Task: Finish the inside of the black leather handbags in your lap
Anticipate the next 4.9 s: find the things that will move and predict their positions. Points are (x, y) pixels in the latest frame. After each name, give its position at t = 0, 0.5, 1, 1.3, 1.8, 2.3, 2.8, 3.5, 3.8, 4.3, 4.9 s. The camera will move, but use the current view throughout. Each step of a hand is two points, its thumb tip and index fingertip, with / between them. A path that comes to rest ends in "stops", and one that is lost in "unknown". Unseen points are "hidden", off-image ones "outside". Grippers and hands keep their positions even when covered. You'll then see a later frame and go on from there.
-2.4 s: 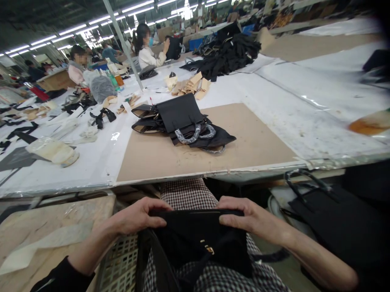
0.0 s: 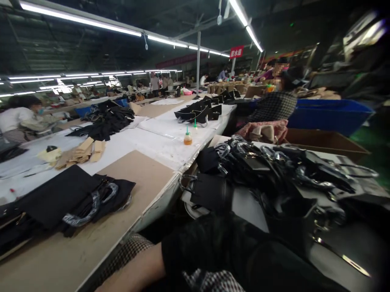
black leather handbag with wrapped handles: outside (118, 274) outside outside outside outside outside outside outside outside outside
left hand: (120, 237)/(113, 237) outside outside outside outside outside outside outside outside outside outside

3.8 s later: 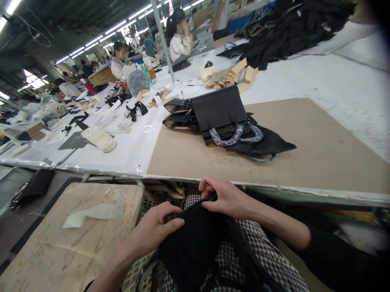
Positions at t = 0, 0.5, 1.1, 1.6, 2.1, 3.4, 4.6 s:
black leather handbag with wrapped handles: (204, 247) (210, 247) (219, 239) (240, 246) (245, 246) (243, 252) (245, 251)
left hand: (185, 220)/(187, 220) (182, 219)/(178, 234) (218, 213)/(221, 201) (209, 217)/(220, 217) (228, 228)/(230, 216) (235, 220)/(227, 224) (216, 210)/(218, 213)
right hand: (207, 205)/(201, 193) (211, 207)/(205, 194) (243, 228)/(237, 191) (292, 243)/(268, 202) (282, 234)/(261, 229) (236, 226)/(243, 231) (235, 227)/(225, 221)

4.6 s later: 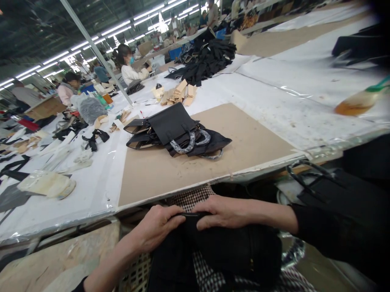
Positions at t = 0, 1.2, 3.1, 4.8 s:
black leather handbag with wrapped handles: (213, 247) (217, 257) (208, 233) hidden
left hand: (184, 219)/(189, 220) (185, 215)/(180, 222) (164, 222)/(156, 236) (175, 138)/(168, 141)

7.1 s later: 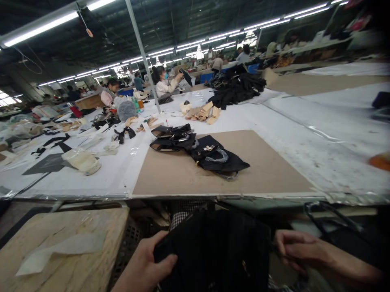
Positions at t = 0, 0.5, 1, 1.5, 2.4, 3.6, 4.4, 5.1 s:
black leather handbag with wrapped handles: (213, 251) (206, 237) (197, 232) (199, 236) (200, 249) (201, 240) (211, 243) (214, 242)
left hand: (173, 255)/(176, 246) (170, 248)/(174, 236) (157, 223)/(163, 240) (161, 230)/(158, 247) (181, 216)/(174, 227) (191, 225)/(197, 212) (191, 231)/(202, 211) (200, 224)/(200, 214)
right hand: (287, 242)/(291, 253) (197, 211)/(194, 207) (186, 206)/(192, 209) (187, 209)/(194, 209) (192, 214)/(185, 216) (233, 238)/(222, 205) (240, 231)/(233, 232) (234, 223)/(229, 225)

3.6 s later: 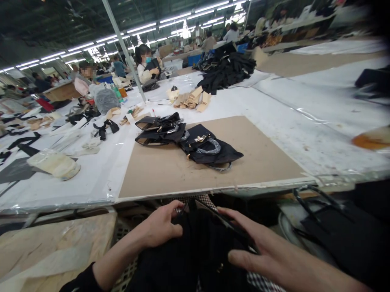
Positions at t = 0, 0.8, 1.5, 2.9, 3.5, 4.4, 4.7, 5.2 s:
black leather handbag with wrapped handles: (195, 251) (206, 255) (209, 250) (213, 254) (215, 263) (216, 264) (220, 268) (204, 252)
left hand: (183, 233)/(190, 216) (183, 244)/(195, 216) (194, 230)/(193, 218) (201, 224)/(200, 229) (205, 231)/(203, 234) (208, 233)/(205, 240) (212, 232)/(209, 238) (172, 238)/(178, 232)
right hand: (231, 250)/(216, 207) (239, 238)/(229, 237) (230, 226)/(225, 227) (239, 239)/(232, 238) (238, 243)/(240, 250) (237, 239)/(236, 250) (234, 250)/(220, 246) (211, 230)/(202, 228)

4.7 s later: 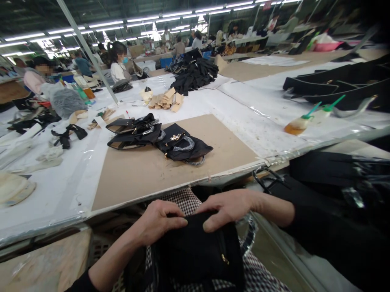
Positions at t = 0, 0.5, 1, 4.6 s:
black leather handbag with wrapped handles: (196, 251) (183, 242) (184, 247) (168, 256)
left hand: (189, 221)/(187, 227) (152, 237)/(159, 230) (161, 225)/(162, 230) (135, 270)/(139, 285)
right hand: (206, 231)/(197, 232) (188, 220)/(181, 221) (173, 220)/(174, 223) unknown

